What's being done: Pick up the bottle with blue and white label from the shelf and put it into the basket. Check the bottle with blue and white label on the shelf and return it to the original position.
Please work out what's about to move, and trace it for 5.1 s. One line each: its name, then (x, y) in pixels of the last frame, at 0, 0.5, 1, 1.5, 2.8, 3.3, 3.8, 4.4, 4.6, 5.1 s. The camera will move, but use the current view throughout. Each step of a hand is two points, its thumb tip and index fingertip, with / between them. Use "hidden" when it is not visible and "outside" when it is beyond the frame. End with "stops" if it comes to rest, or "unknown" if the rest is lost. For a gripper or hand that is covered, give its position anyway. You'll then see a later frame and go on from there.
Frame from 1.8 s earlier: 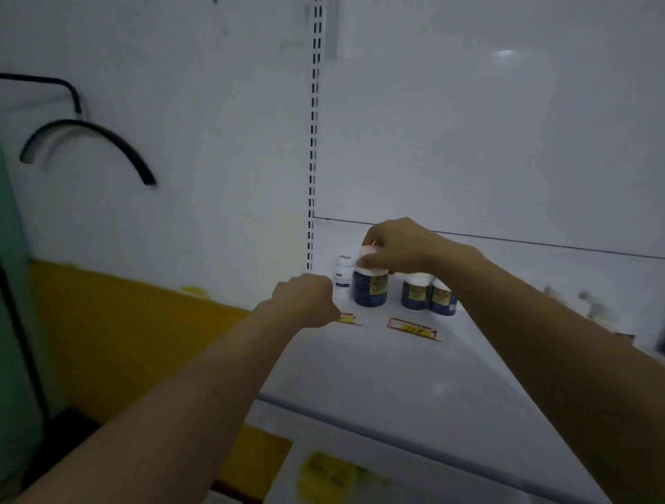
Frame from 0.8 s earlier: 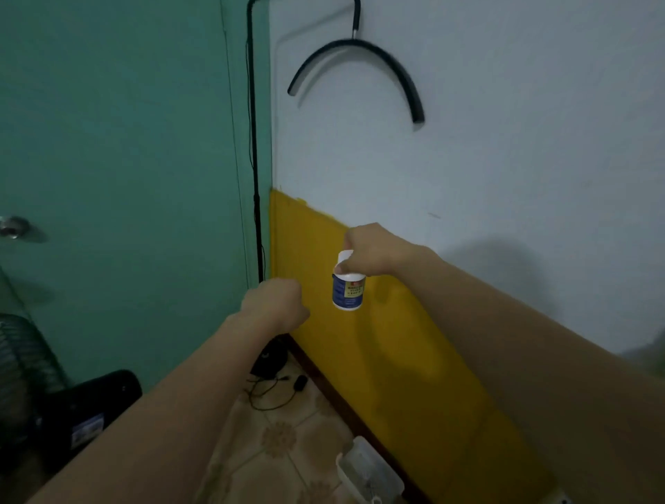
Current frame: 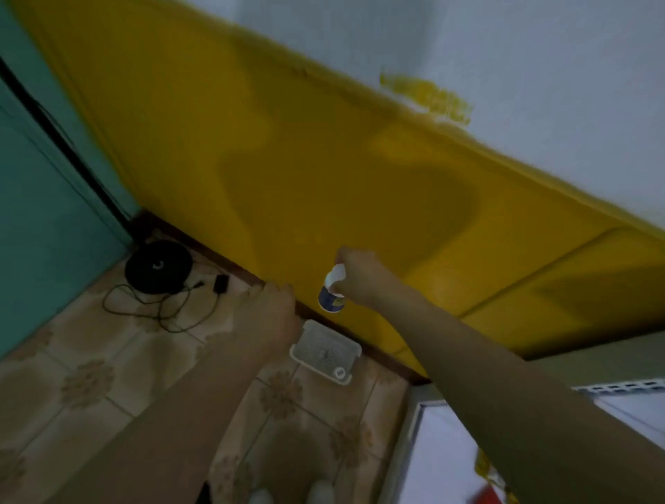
white bottle with blue and gold label: (332, 292) (330, 350) (326, 366) (327, 363) hidden hidden hidden hidden hidden hidden
left hand: (296, 307)/(288, 297) (309, 359)/(305, 347) (309, 362)/(307, 352) (313, 350)/(310, 339) unknown
right hand: (334, 283)/(338, 264) (333, 346)/(335, 337) (326, 368)/(329, 358) (325, 343)/(334, 334) unknown

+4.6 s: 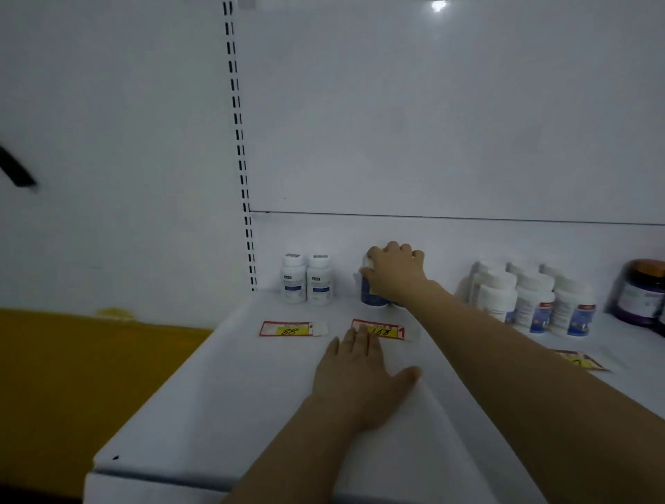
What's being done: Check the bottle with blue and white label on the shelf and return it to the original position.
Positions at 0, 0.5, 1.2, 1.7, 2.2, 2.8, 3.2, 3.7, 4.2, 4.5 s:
white bottle with blue and gold label: (372, 289) (373, 269) (391, 273) (393, 275) (394, 275) (395, 265) (402, 251) (398, 259) (401, 261) (405, 258)
left hand: (417, 365)/(372, 324) (411, 353)/(367, 307) (412, 302)/(403, 290) (413, 305)/(398, 285) (413, 304)/(397, 282) (414, 293)/(384, 257) (414, 277)/(394, 247) (419, 287)/(384, 252) (423, 290)/(391, 253) (424, 290)/(400, 257)
right hand: (364, 264)/(375, 252) (367, 242)/(371, 233) (399, 234)/(389, 245) (399, 238)/(389, 241) (402, 238)/(392, 240) (403, 229)/(393, 222) (412, 217)/(405, 201) (409, 222)/(401, 212) (414, 222)/(404, 207) (421, 224)/(407, 209)

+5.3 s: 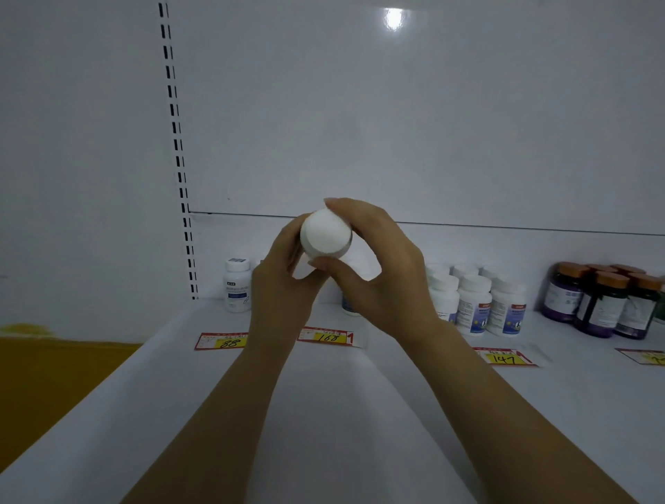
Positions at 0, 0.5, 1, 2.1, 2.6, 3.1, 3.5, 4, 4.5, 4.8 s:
white bottle with blue and gold label: hidden (361, 298) (346, 271) (306, 291) (328, 279) stops
white bottle with blue and gold label: (349, 307) (349, 307) (349, 307) (349, 307) (352, 290) (365, 257) (363, 285) (367, 288) (368, 285) (369, 280)
left hand: (337, 260)/(314, 218) (361, 273)/(366, 297) (356, 296)/(345, 273) (353, 356)/(307, 317) (353, 356)/(309, 316) (372, 322)/(343, 286) (376, 316)/(367, 295) (383, 321)/(374, 294) (382, 316)/(373, 288) (382, 309)/(358, 281)
right hand: (319, 249)/(336, 201) (355, 247)/(355, 266) (350, 237)/(356, 225) (324, 267)/(331, 255) (354, 269)/(352, 257) (365, 225)/(354, 218) (364, 249)/(355, 246) (369, 253)/(357, 248) (373, 245)/(363, 236) (369, 248)/(372, 238)

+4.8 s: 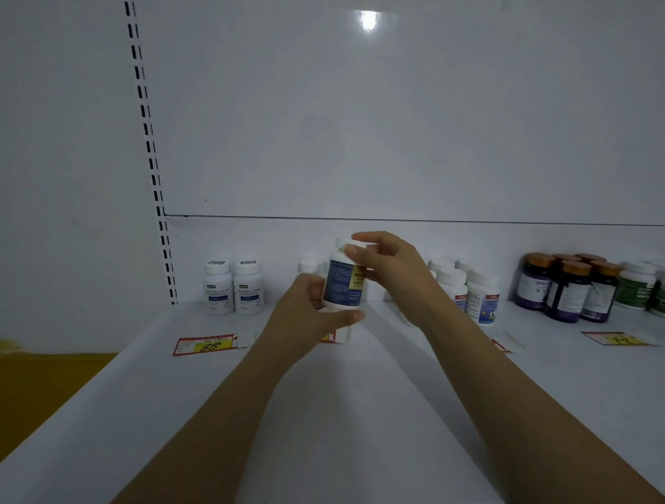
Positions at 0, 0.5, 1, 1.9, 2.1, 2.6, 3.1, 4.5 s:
white bottle with blue and gold label: (345, 275) (349, 273) (353, 274) (343, 271) (341, 271) (339, 270) (344, 262) (350, 289)
left hand: (362, 304)/(338, 278) (363, 300)/(347, 287) (365, 304)/(355, 284) (366, 301)/(356, 282) (364, 297)/(352, 280) (351, 304)/(339, 275) (359, 301)/(340, 265) (349, 333)/(322, 311)
right hand: (348, 245)/(351, 235) (355, 241)/(348, 231) (356, 241)/(348, 225) (354, 242)/(336, 242) (352, 242)/(337, 239) (340, 255)/(340, 237) (349, 240)/(347, 222) (350, 263)/(356, 248)

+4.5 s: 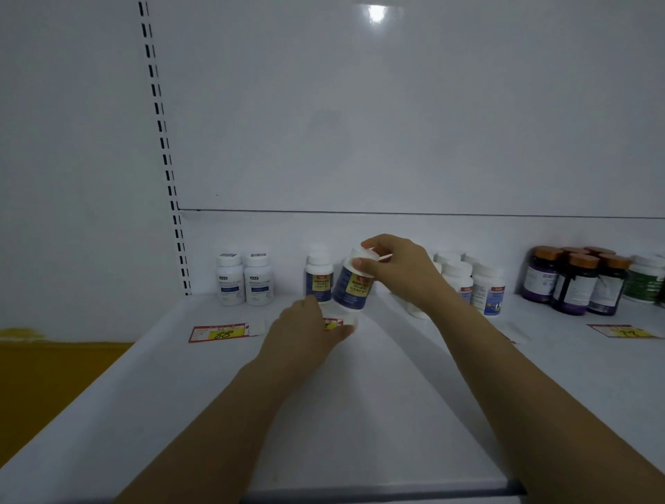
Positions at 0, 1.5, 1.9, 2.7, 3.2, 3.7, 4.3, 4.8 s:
white bottle with blue and white label: (417, 308) (417, 308) (432, 290) (449, 276) (446, 271) (459, 270) (449, 275) (434, 276)
left hand: (355, 322)/(329, 301) (460, 344)/(393, 296) (480, 355)/(411, 318) (471, 303)/(445, 297) (464, 304)/(445, 292) (452, 280)/(457, 285) (467, 303)/(432, 279) (435, 296)/(406, 256)
right hand: (356, 254)/(362, 240) (434, 260)/(432, 247) (430, 266)/(433, 259) (458, 246)/(443, 258) (462, 244)/(444, 242) (472, 235)/(460, 247) (455, 254)/(437, 238) (451, 299)/(445, 256)

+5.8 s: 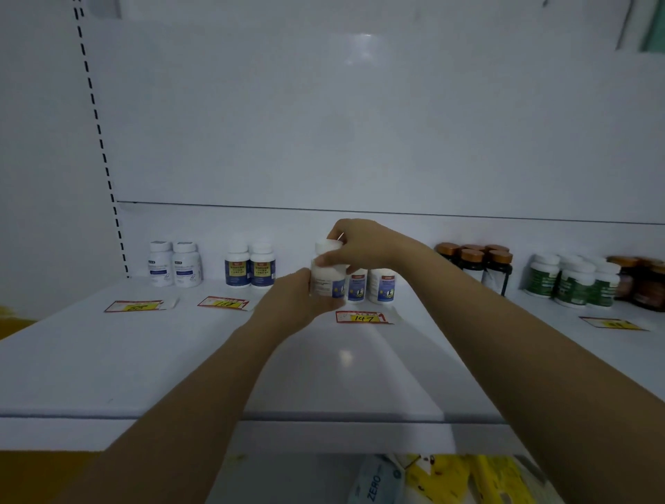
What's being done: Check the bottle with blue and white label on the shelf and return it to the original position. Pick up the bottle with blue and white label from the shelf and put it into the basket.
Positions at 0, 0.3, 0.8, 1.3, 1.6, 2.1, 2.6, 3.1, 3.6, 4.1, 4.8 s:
white bottle with blue and white label: (328, 272) (354, 272) (324, 262) outside outside outside outside (21, 490) outside outside outside
left hand: (345, 299)/(324, 279) (345, 315)/(307, 293) (307, 308)/(278, 297) (19, 323)/outside outside outside outside outside outside outside outside
right hand: (316, 260)/(328, 246) (336, 254)/(348, 230) (306, 250)/(312, 228) outside outside outside outside (5, 493)/(20, 478) outside outside outside

